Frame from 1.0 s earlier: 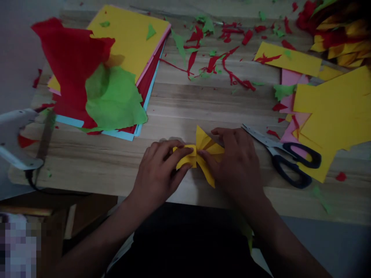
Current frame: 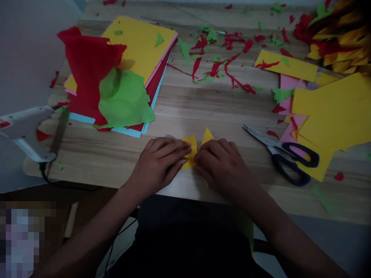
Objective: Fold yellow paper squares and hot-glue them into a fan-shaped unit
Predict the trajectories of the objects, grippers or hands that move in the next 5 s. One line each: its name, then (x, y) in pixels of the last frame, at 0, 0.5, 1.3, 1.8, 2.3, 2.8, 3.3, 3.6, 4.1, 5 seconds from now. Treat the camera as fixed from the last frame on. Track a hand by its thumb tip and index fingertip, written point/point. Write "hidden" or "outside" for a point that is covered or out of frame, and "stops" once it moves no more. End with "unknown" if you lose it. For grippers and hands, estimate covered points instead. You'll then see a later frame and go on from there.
folded yellow paper: (195, 151) (195, 153) (199, 154) (201, 155) (205, 159) (204, 160) (203, 159) (201, 159) (202, 161) (199, 160)
left hand: (183, 160)/(192, 150) (183, 168)/(189, 166) (186, 170)/(200, 161) (192, 175)/(197, 161) (193, 169)/(205, 156) (193, 171)/(199, 157) (194, 174)/(198, 158) (188, 172)/(195, 166) (189, 173)/(197, 166) (186, 178)/(196, 168)
right hand: (197, 164)/(197, 161) (207, 168)/(201, 164) (203, 162)/(201, 140) (214, 174)/(208, 162) (214, 174)/(214, 164) (214, 171)/(214, 161) (213, 172)/(211, 160) (214, 172)/(210, 163) (211, 174)/(208, 164) (208, 174)/(199, 158)

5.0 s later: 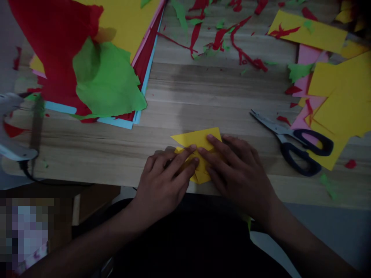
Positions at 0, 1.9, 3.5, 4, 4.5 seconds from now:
folded yellow paper: (199, 151) (208, 149) (203, 148) stops
white hot glue gun: (7, 124) outside hidden (223, 184) (222, 186)
left hand: (185, 172)/(197, 160) (202, 170)/(201, 158) (189, 160)/(192, 153) (189, 160)/(192, 155) (189, 158)/(193, 152)
right hand: (210, 166)/(200, 149) outside unknown

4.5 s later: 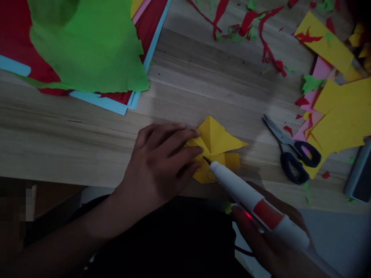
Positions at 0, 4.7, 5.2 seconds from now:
white hot glue gun: (258, 207) hidden (262, 199)

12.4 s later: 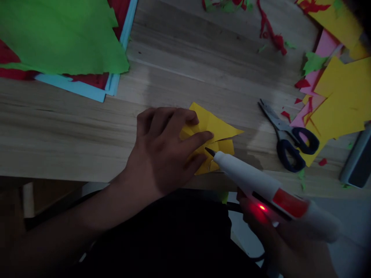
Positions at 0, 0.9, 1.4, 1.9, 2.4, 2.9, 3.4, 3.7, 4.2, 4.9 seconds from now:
folded yellow paper: (211, 139) (210, 138) (210, 138) (209, 138) (209, 138) (207, 139) (205, 140) (206, 141) (205, 143) (203, 145)
white hot glue gun: (275, 197) (259, 191) (259, 190) (259, 189) (261, 189) (270, 190) (311, 187) (305, 196) (249, 138) hidden
left hand: (202, 152)/(209, 137) (200, 154)/(210, 135) (193, 154)/(202, 138) (194, 156)/(202, 139) (195, 153)/(201, 139) (194, 154)/(197, 142) (192, 153)/(198, 146) (193, 155)/(193, 150) unknown
right hand: (242, 193)/(242, 213) (229, 196)/(244, 212) (230, 196)/(245, 212) (232, 191)/(243, 211) (229, 196)/(242, 213) (238, 198)/(250, 216) (265, 192)/(263, 212) (275, 201)/(258, 195) unknown

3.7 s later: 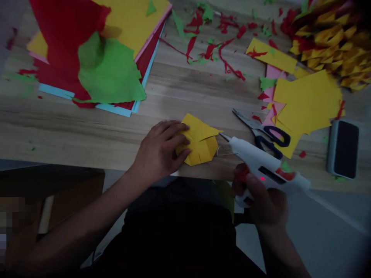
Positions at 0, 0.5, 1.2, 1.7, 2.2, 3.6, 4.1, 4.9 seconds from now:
white hot glue gun: (267, 168) (204, 122) outside outside (59, 127) (59, 127) (59, 127) hidden
left hand: (188, 149)/(188, 146) (135, 154)/(138, 152) outside (4, 131)/(8, 127) (49, 208)/(35, 198) (181, 152)/(190, 147) (185, 153)/(199, 149) (189, 154)/(202, 149)
right hand: (245, 173)/(238, 175) (166, 167)/(170, 125) (139, 196)/(125, 188) (195, 187)/(191, 184) (217, 150)/(213, 144) (205, 152)/(207, 139) (210, 151)/(210, 146) (207, 158)/(202, 143)

